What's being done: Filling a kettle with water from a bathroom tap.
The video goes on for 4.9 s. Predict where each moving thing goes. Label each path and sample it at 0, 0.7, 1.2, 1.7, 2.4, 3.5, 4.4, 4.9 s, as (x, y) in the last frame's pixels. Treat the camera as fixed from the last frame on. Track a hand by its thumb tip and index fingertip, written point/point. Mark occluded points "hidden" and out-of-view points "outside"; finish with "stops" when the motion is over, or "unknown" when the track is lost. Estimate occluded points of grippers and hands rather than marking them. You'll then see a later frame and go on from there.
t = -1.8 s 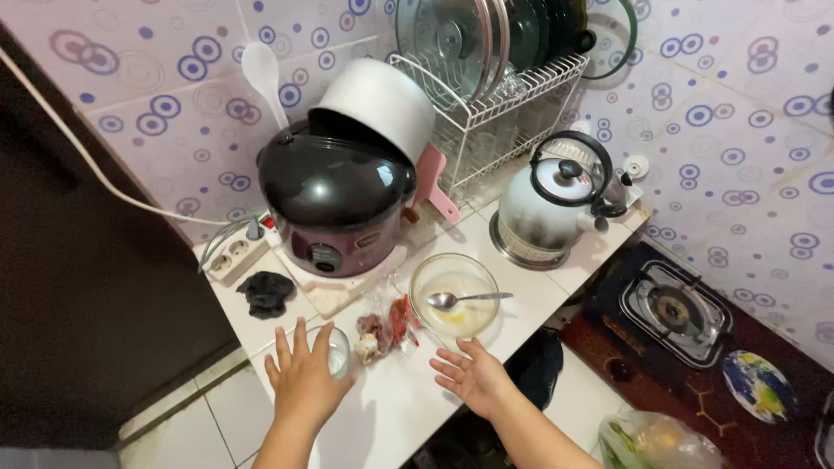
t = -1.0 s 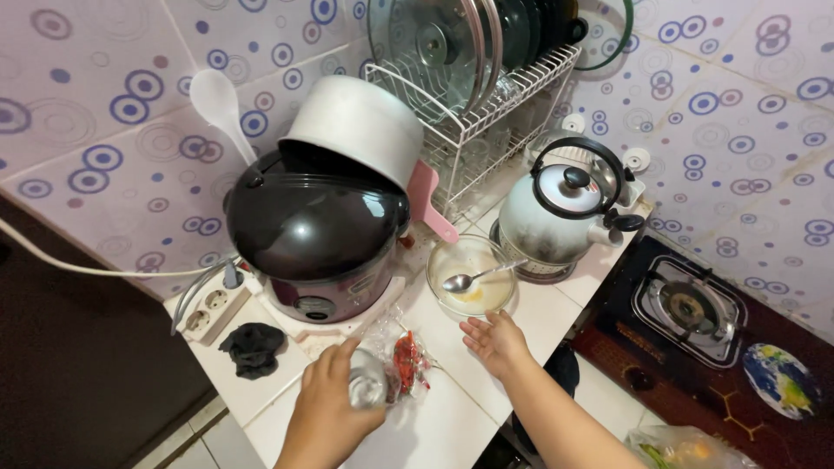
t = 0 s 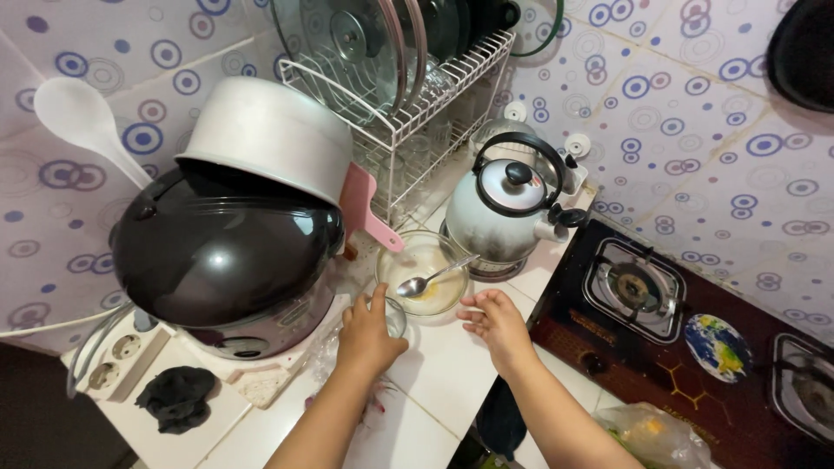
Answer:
clear drinking glass: (388, 320) (369, 322) stops
pale blue kettle with black handle: (502, 211) (502, 211) (502, 211) (501, 213) (521, 294) outside outside outside
kettle lid with black knob: (513, 182) (513, 182) (513, 182) (512, 187) (538, 257) outside outside outside
left hand: (400, 345)/(381, 284) (404, 330)/(384, 281) (414, 338)/(406, 305) (419, 360)/(414, 332) (456, 430)/(440, 379) outside outside outside
right hand: (483, 296)/(480, 299) (508, 233)/(500, 239) (535, 182)/(559, 162) (541, 167)/(554, 165) (576, 216)/(578, 221) outside outside outside

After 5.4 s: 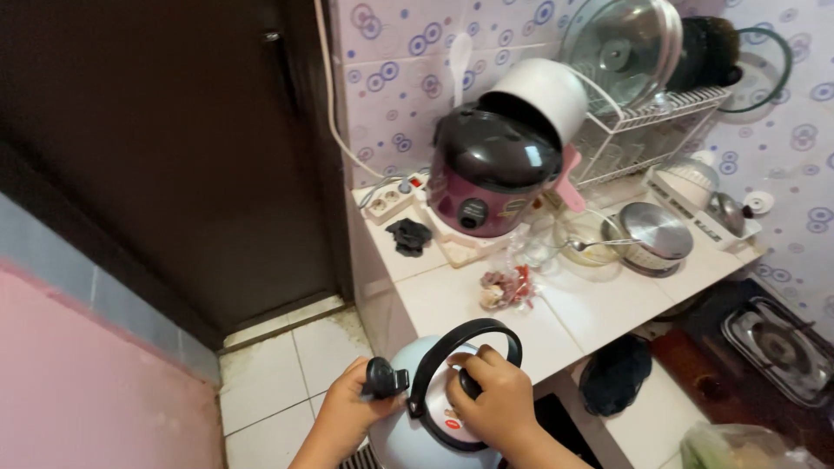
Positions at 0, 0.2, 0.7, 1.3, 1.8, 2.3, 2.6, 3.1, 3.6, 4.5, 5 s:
pale blue kettle with black handle: (437, 406) (402, 414) (333, 381) (331, 279) (292, 237) (268, 195) (273, 160) (264, 143) (252, 104) (236, 46) (262, 46)
kettle lid with black knob: (461, 395) (413, 394) (479, 335) (454, 322) (406, 265) hidden hidden hidden hidden hidden hidden
dark brown door: (182, 156) (182, 156) (182, 156) (182, 156) (182, 156) (182, 156) (127, 9) (122, 5) (94, 7) outside hidden
left hand: (403, 401)/(391, 390) (353, 407)/(346, 395) (288, 415)/(274, 390) (286, 312)/(279, 289) (243, 251)/(234, 226) (201, 112)/(206, 92) (225, 78)/(230, 63) (222, 59)/(219, 42) (202, 32)/(189, 13) (127, 14)/outside (242, 8)/outside
right hand: (458, 371)/(458, 364) (434, 356)/(430, 343) (483, 323)/(489, 317) (450, 311)/(459, 294) (343, 213)/(338, 214) (317, 170)/(309, 169) (323, 138)/(318, 136) (306, 124)/(302, 122) (287, 84)/(284, 83) (265, 26)/(263, 28) (284, 24)/(283, 34)

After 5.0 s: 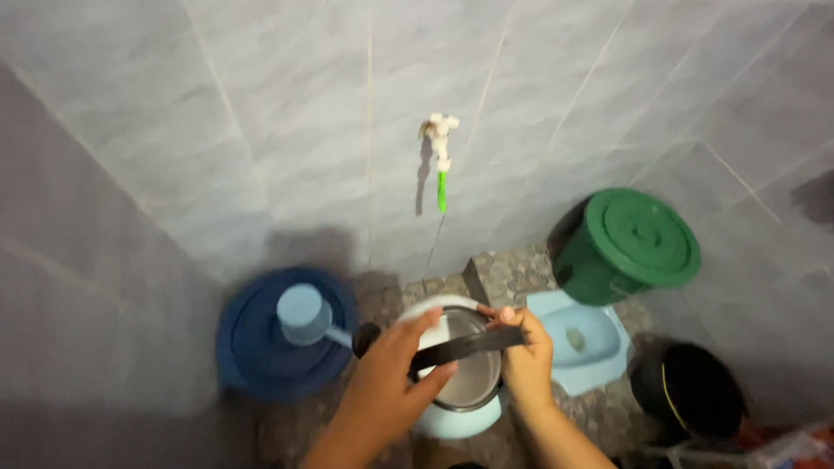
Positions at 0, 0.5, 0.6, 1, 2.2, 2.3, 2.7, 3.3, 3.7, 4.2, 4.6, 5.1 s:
pale blue kettle with black handle: (450, 366) (465, 274) (461, 269) (440, 236) (450, 201) (451, 202) (448, 205) (450, 205) (448, 202) (444, 212) stops
white tap handle with blue cap: (443, 121) (443, 121) (443, 121) (443, 121) (440, 128) (440, 123) (437, 137) (442, 134) (442, 138) (443, 134) (444, 134) (441, 145)
left hand: (450, 369)/(436, 314) (465, 257)/(457, 254) (455, 256)/(448, 252) (445, 227)/(441, 222) (456, 184)/(455, 179) (456, 185)/(454, 183) (455, 188)/(453, 184) (456, 186)/(454, 182) (455, 182)/(451, 180) (452, 194)/(448, 191) (455, 196)/(451, 194) (457, 202)/(453, 201)
right hand: (507, 315)/(498, 332) (474, 248)/(475, 250) (473, 247)/(471, 244) (462, 236)/(462, 225) (445, 151)/(440, 145) (441, 145)/(437, 146) (440, 143)/(425, 133) (439, 142)/(441, 128) (447, 139)/(434, 138) (444, 126)/(433, 121) (454, 142)/(434, 117) (447, 136)/(450, 139)

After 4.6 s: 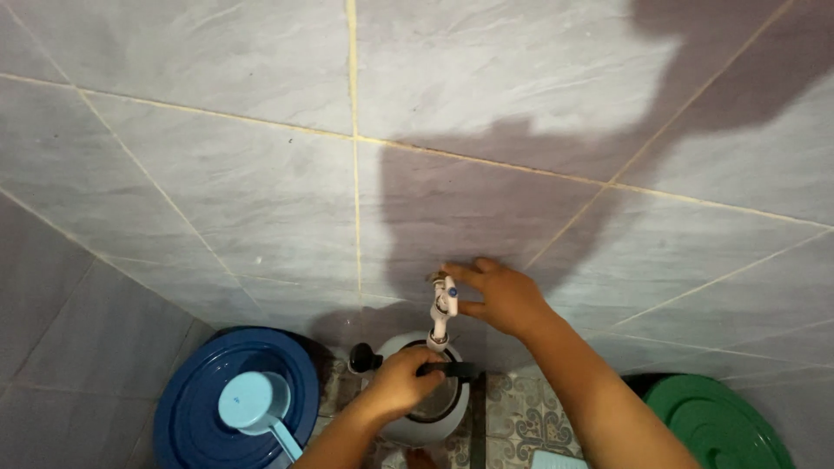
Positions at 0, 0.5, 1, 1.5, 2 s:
pale blue kettle with black handle: (421, 391) (422, 395) (419, 392) (411, 403) (400, 406)
left hand: (441, 376)/(439, 366) (442, 382)/(441, 372) (440, 383)/(439, 374) (434, 408)/(422, 390) (426, 423)/(420, 411)
right hand: (461, 310)/(449, 265) (459, 293)/(465, 291) (442, 290)/(460, 286) (428, 362)/(439, 355) (425, 356)/(433, 356)

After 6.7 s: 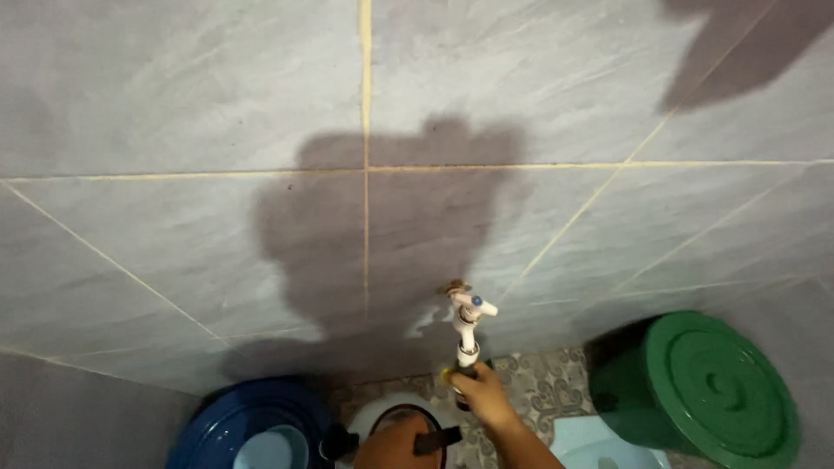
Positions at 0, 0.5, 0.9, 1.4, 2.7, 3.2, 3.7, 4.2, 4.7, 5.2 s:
pale blue kettle with black handle: (395, 438) (398, 444) (391, 442) (388, 443) outside outside outside outside outside outside
black and white tap nozzle with yellow lever: (463, 386) (466, 373) (465, 372) (461, 366) (459, 382) stops
left hand: (435, 450)/(422, 447) (434, 452)/(419, 444) (422, 444)/(410, 434) (414, 439)/(398, 433) (416, 461)/(410, 442) outside/(466, 459) (478, 462)/(483, 442) (467, 445)/(465, 406) (465, 434)/(474, 404) (469, 440)/(475, 410)
right hand: (450, 375)/(454, 374) (446, 367)/(449, 362) (444, 367)/(448, 365) (440, 359)/(443, 358) outside/(462, 417) outside/(524, 467) outside/(540, 460) (501, 436)/(525, 435) (490, 428)/(519, 426) (492, 437)/(522, 435)

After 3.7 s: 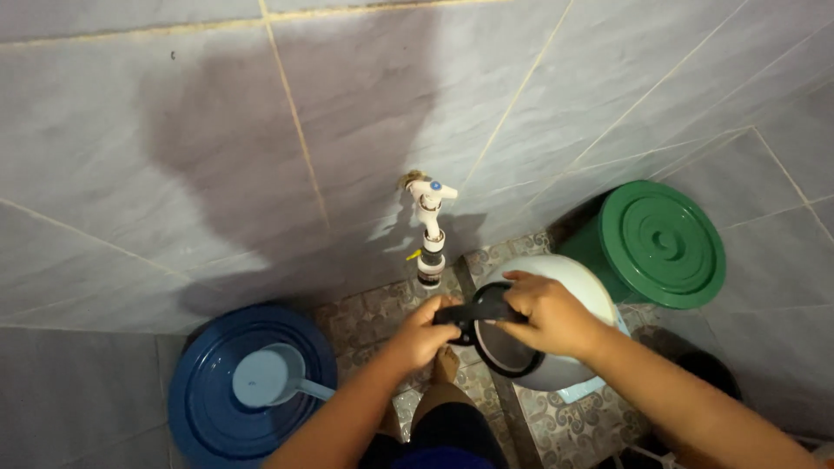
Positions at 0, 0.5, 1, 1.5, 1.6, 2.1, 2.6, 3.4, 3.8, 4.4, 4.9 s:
pale blue kettle with black handle: (545, 323) (558, 341) (563, 335) (567, 347) (566, 342) (566, 330) (459, 336) (421, 314) (427, 343) (355, 335) (306, 286)
left hand: (457, 331)/(460, 315) (446, 320)/(440, 289) (442, 312)/(448, 286) (447, 316)/(450, 291) (446, 315)/(450, 292) (441, 318)/(446, 296) (444, 319)/(431, 310) (447, 299)/(430, 289) (371, 300)/(359, 319) (236, 392)/(252, 420) (251, 368)/(264, 380)
right hand: (498, 326)/(509, 315) (473, 303)/(495, 299) (464, 298)/(489, 294) (466, 306)/(492, 301) (466, 304)/(492, 298) (460, 307)/(478, 300) (460, 314)/(458, 311) (447, 243)/(453, 242) (457, 267)/(463, 267) (390, 338)/(372, 303) (349, 361)/(305, 365)

